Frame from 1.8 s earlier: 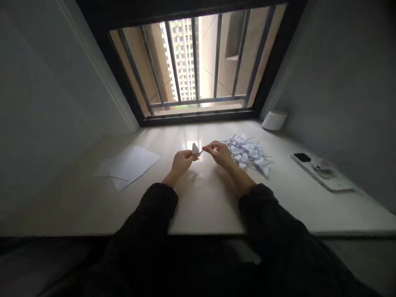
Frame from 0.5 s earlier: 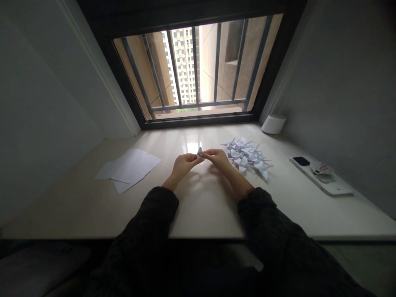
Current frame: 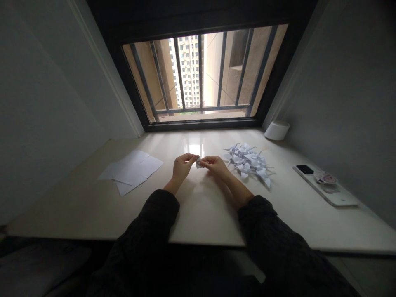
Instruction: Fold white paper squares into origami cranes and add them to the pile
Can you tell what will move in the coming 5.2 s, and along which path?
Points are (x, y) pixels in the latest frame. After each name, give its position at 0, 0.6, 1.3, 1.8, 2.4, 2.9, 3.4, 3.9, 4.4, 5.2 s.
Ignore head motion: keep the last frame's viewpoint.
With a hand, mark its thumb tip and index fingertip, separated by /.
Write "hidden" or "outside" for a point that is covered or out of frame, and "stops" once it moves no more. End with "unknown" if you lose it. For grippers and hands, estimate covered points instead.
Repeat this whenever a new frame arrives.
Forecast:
right hand: (198, 164)/(199, 164) (197, 167)/(197, 166) (196, 166)/(197, 166) (199, 163)/(199, 164) (199, 163)/(201, 165) (200, 161)/(201, 162) (202, 161)/(204, 164) (203, 161)/(203, 159) (203, 161)/(204, 162) (205, 157)/(203, 157)

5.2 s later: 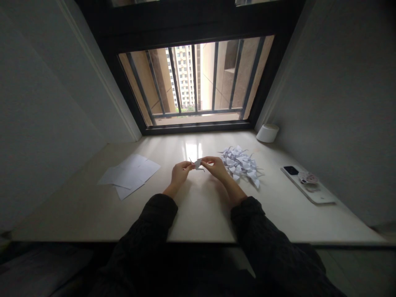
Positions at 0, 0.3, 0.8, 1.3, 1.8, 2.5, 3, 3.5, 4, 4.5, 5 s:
left hand: (195, 165)/(196, 165) (194, 164)/(193, 161) (194, 163)/(195, 159) (194, 162)/(195, 162) (193, 159)/(195, 167) (194, 160)/(196, 170) (190, 158)/(194, 171) (186, 157)/(192, 171) (185, 156)/(190, 170) (185, 157)/(189, 171) (195, 164)/(198, 156)

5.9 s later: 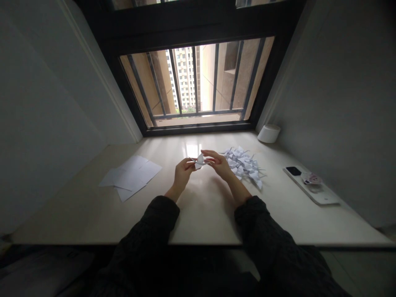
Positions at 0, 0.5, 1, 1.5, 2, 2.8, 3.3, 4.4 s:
white origami crane: (200, 162) (203, 167) (204, 170) (204, 169) (204, 168) (196, 162) stops
right hand: (205, 161)/(202, 152) (203, 163)/(200, 158) (204, 162)/(201, 158) (206, 162)/(201, 162) (206, 162)/(205, 165) (202, 162)/(200, 170) (196, 165)/(196, 172) (193, 170)/(192, 173)

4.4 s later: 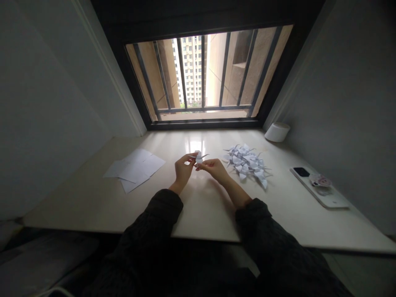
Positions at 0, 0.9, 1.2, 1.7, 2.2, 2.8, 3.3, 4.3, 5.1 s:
white origami crane: (199, 158) (201, 159) (200, 159) (200, 160) (201, 160) (216, 156) (248, 153) (245, 152) hidden
left hand: (196, 159)/(197, 154) (197, 160)/(200, 155) (198, 160)/(199, 155) (199, 159)/(199, 154) (199, 160)/(200, 154) (206, 165)/(199, 147) (207, 167)/(207, 157) (207, 167)/(206, 158) (178, 157)/(178, 154)
right hand: (197, 166)/(196, 168) (198, 168)/(198, 166) (198, 168)/(199, 168) (209, 159)/(208, 150) (210, 157)/(209, 157) (226, 153)/(226, 152) (258, 150)/(259, 151) (253, 151)/(254, 150) (199, 170)/(198, 172)

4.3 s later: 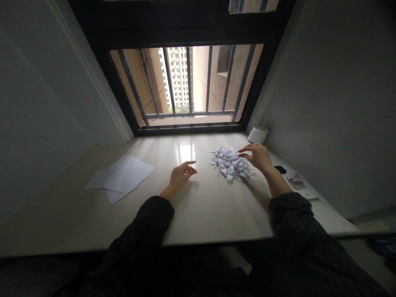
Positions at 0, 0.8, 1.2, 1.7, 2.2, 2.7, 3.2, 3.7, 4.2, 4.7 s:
white paper square: (128, 174) (128, 174) (125, 175) (133, 171) (175, 161) (180, 163) (180, 163) (185, 162) (184, 165) (185, 166)
left hand: (196, 171)/(195, 162) (168, 163)/(167, 160) (155, 172)/(145, 167) (136, 173)/(119, 169) (183, 161)/(171, 150) (180, 159)/(171, 154) (179, 160)/(175, 154) (182, 162)/(178, 154) (183, 162)/(181, 156) (182, 162)/(182, 157)
right hand: (238, 153)/(239, 152) (189, 175)/(188, 176) (188, 176)/(187, 177) (187, 177)/(186, 177) (182, 175)/(186, 165) (189, 167)/(189, 169) (188, 166)/(190, 159) (194, 163)/(192, 158) stops

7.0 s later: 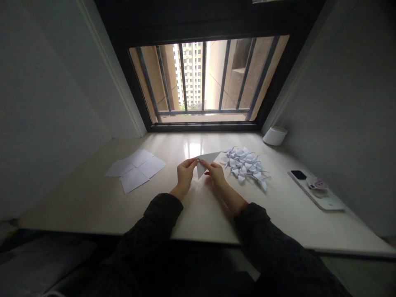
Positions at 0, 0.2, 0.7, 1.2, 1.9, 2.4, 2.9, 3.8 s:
left hand: (198, 160)/(197, 158) (198, 160)/(197, 159) (192, 157)/(191, 156) (192, 157)/(191, 156) (200, 162)/(200, 163) (200, 163)/(200, 163) (203, 165)/(201, 166) (203, 165)/(202, 166)
right hand: (202, 161)/(201, 164) (201, 161)/(201, 166) (200, 163)/(200, 166) (202, 164)/(203, 169) (203, 163)/(204, 167) (205, 161)/(205, 164) (216, 155)/(215, 155) (221, 153)/(220, 156)

